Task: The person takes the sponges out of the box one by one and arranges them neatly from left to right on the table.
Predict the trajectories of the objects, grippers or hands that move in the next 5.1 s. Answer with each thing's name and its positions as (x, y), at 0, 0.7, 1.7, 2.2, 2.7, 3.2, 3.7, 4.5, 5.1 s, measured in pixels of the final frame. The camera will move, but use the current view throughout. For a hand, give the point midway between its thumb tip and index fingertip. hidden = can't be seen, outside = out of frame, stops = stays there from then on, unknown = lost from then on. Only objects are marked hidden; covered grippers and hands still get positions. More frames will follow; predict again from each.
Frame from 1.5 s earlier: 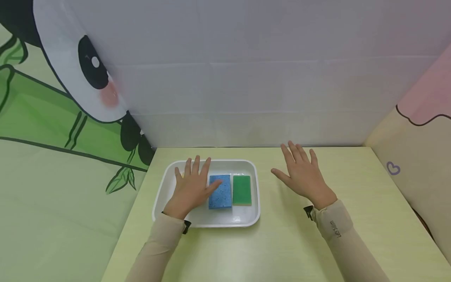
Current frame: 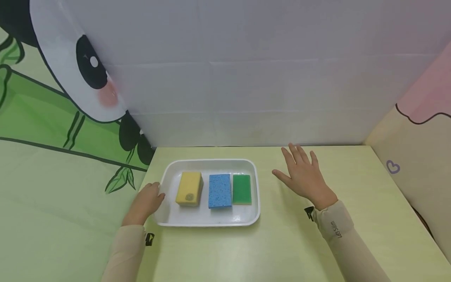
dark green scouring sponge: (242, 190) (242, 190) (242, 190) (242, 190) (242, 190) (245, 180) (246, 177) (246, 178) (247, 171)

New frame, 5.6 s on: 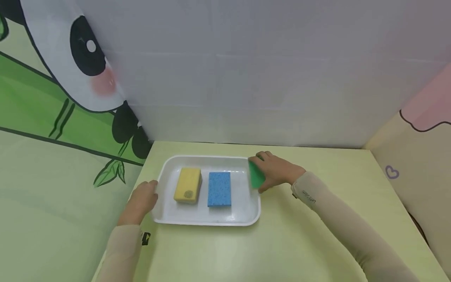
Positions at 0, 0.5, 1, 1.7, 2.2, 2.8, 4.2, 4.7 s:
dark green scouring sponge: (258, 173) (278, 167) (283, 171) (279, 181) stops
right hand: (247, 175) (267, 168) (271, 170) (267, 179) (267, 178) (267, 181) (233, 188) (216, 191)

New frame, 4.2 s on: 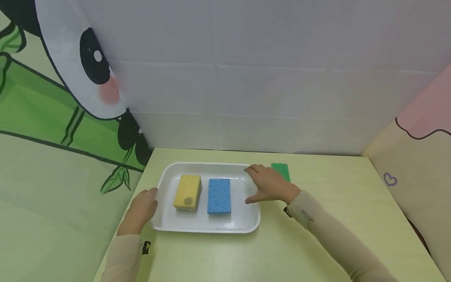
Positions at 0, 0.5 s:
right hand: (239, 185) (223, 189)

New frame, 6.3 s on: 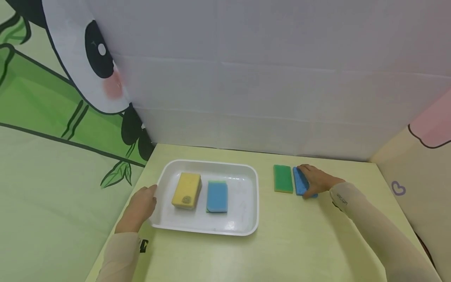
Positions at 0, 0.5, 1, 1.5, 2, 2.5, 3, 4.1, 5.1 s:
blue speckled rectangular sponge: (305, 181) (309, 165) stops
light blue rounded sponge: (217, 197) (217, 197) (217, 197) (217, 197) (217, 197) (217, 197) (223, 190) (227, 188) (265, 170)
right hand: (292, 180) (287, 179) (287, 174) (270, 171) (241, 177) (223, 185) (216, 190) (218, 187) (256, 169)

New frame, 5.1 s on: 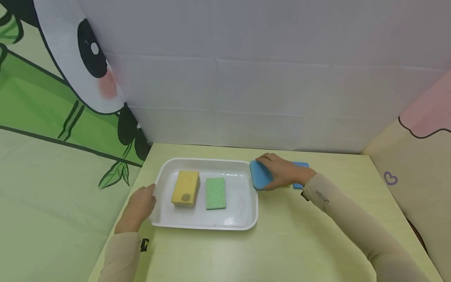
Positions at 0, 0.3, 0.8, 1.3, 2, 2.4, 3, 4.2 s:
light blue rounded sponge: (262, 175) (279, 172) (304, 163) (320, 158) (322, 164) (321, 164) (323, 160) (321, 176)
left hand: (148, 191) (149, 190) (151, 189) (154, 189) (155, 188) (157, 188) (164, 187) (159, 186)
right hand: (253, 173) (269, 170) (296, 161) (312, 156) (313, 162) (313, 163) (316, 159) (300, 162)

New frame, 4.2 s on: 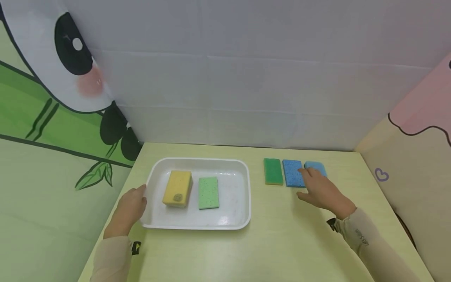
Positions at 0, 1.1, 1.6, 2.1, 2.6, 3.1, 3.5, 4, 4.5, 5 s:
yellow sponge: (178, 187) (178, 187) (178, 187) (175, 189) (177, 189) (184, 187) (199, 187) (223, 191) (251, 200) (268, 212)
left hand: (139, 191) (128, 195) (128, 195) (128, 195) (131, 194) (134, 193) (133, 193) (131, 194) (129, 194) (127, 195)
right hand: (291, 181) (207, 196) (177, 192) (160, 194) (159, 194) (167, 192) (179, 193) (201, 196) (228, 205) (246, 218)

